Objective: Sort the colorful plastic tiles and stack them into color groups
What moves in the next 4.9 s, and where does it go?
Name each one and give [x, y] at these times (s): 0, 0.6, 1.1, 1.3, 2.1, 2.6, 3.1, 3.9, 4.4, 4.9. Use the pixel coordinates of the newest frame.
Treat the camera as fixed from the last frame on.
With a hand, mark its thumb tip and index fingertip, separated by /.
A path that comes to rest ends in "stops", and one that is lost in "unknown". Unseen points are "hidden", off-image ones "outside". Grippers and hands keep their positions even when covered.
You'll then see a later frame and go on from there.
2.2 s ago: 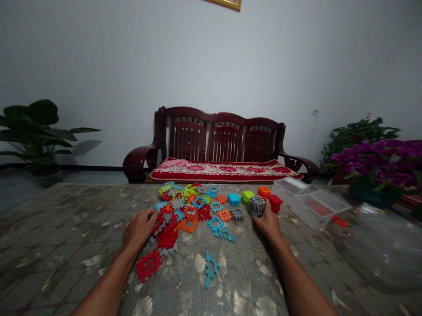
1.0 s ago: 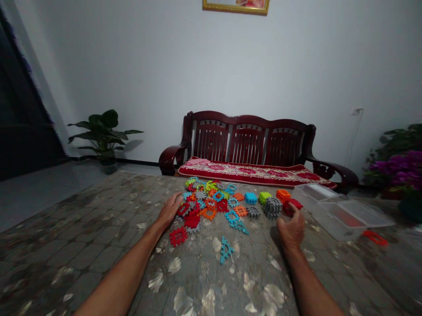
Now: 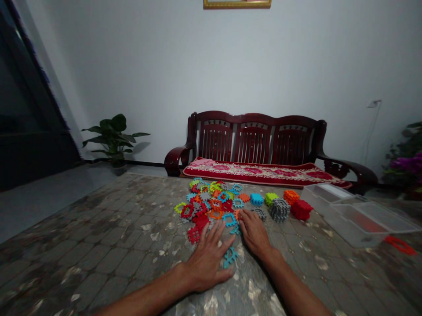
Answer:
red square frame tile: hidden hidden hidden hidden [229, 218] [228, 219] [228, 218] [303, 200] [303, 204] hidden
blue triangular tile: [229, 256] [227, 227] stops
blue triangular tile: [235, 230] hidden hidden hidden hidden hidden hidden [244, 231] stops
left hand: [229, 270]/[234, 235] [220, 222]/[224, 213] [202, 211]/[200, 203] [203, 209]/[201, 203] [231, 222]/[231, 214] [172, 202]/[169, 197] [175, 203]/[173, 200] [172, 202]/[174, 202] [172, 202]/[174, 202] [178, 203]/[180, 203]
right hand: [241, 220]/[236, 213] [242, 221]/[235, 216] [242, 223]/[235, 220] [243, 223]/[235, 221] [244, 222]/[237, 219] [231, 224]/[233, 210] [230, 221]/[232, 206] [305, 202]/[313, 194] [301, 207]/[313, 198] [278, 199]/[274, 192]

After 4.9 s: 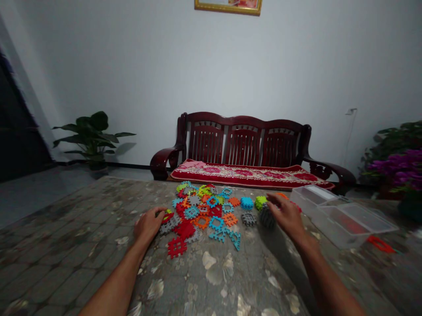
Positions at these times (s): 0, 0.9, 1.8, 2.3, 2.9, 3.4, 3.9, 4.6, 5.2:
solid red square tile: [185, 229] [185, 229] [199, 227] [205, 234] [251, 188] [294, 202] [293, 205] stops
right hand: [268, 203]/[265, 196] [216, 214]/[216, 213] [208, 231]/[203, 230] [207, 243]/[207, 232] [253, 198]/[254, 189] [294, 206]/[297, 202] [292, 208]/[298, 201] [216, 225]/[211, 220] [208, 218]/[208, 221]

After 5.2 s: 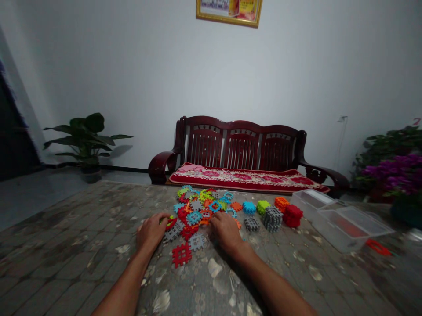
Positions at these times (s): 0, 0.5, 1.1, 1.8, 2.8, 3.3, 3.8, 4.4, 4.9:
orange square frame tile: [206, 221] [228, 212] [228, 215] [229, 213] [257, 190] [281, 195] [279, 199] stops
right hand: [211, 224]/[211, 226] [230, 213]/[227, 211] [227, 221]/[231, 211] [229, 220]/[231, 210] [255, 195]/[261, 182] [280, 196]/[287, 193] [283, 199]/[286, 196] [223, 228]/[223, 223] [223, 230]/[221, 222]

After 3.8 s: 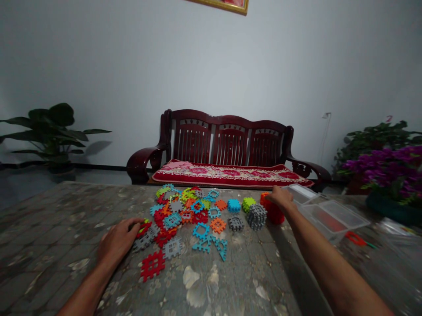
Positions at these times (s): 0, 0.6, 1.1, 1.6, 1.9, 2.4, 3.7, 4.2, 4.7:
blue square frame tile: [201, 231] [200, 231] [199, 229] [228, 193] [233, 198] hidden [235, 201] stops
blue triangular tile: [202, 246] [202, 246] [202, 246] [202, 246] [202, 246] [202, 246] [197, 245] [193, 243] hidden
blue triangular tile: [221, 247] [221, 247] [221, 247] [221, 247] [221, 247] [221, 247] [210, 239] hidden hidden
right hand: [269, 196]/[273, 193] [205, 231]/[205, 225] [204, 233]/[203, 223] [228, 199]/[233, 192] [236, 201]/[239, 195] [224, 203]/[227, 199] [207, 246]/[203, 235] [201, 245]/[199, 237] [176, 254]/[178, 252]

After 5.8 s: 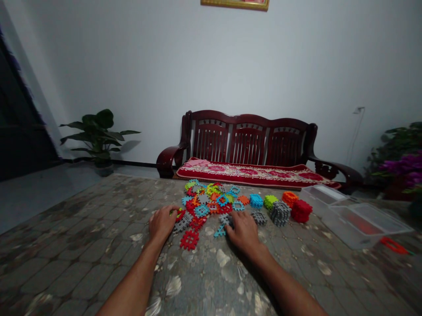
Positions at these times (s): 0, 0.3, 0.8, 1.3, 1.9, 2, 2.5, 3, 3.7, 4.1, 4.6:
gray square lattice tile: [229, 220] [229, 214] [280, 201] [280, 203] stops
left hand: [174, 210]/[179, 210] [174, 210]/[178, 210] [174, 210]/[177, 210] [174, 210]/[177, 210] [177, 210]/[180, 210] [176, 210]/[180, 210] [175, 211]/[180, 210] [175, 211]/[180, 210] [175, 211]/[180, 210] [174, 209]/[180, 208] [177, 200]/[178, 194]
right hand: [227, 225]/[229, 218] [236, 220]/[235, 204] [282, 205]/[287, 193] [282, 205]/[287, 195] [233, 215]/[231, 211] [230, 214]/[229, 210] [227, 214]/[225, 213] [196, 226]/[198, 226] [197, 225]/[199, 225] [207, 227]/[203, 226] [194, 229]/[191, 218]

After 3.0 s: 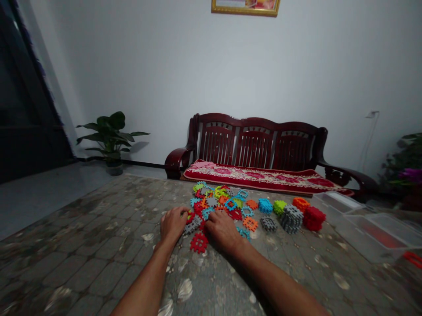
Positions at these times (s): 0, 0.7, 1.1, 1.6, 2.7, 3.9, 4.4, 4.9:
red square frame tile: hidden hidden hidden [192, 217] [215, 219] [245, 232] [305, 196] [315, 209]
left hand: [185, 212]/[189, 212] [185, 213]/[189, 211] [184, 210]/[189, 209] [187, 201]/[187, 195] [185, 199]/[185, 195] [186, 201]/[186, 197] [187, 202]/[185, 197] unknown
right hand: [205, 229]/[207, 229] [207, 227]/[208, 227] [216, 230]/[213, 229] [204, 231]/[200, 220] [220, 217]/[217, 217] [245, 242]/[244, 223] [296, 200]/[301, 192] [313, 209]/[321, 204]

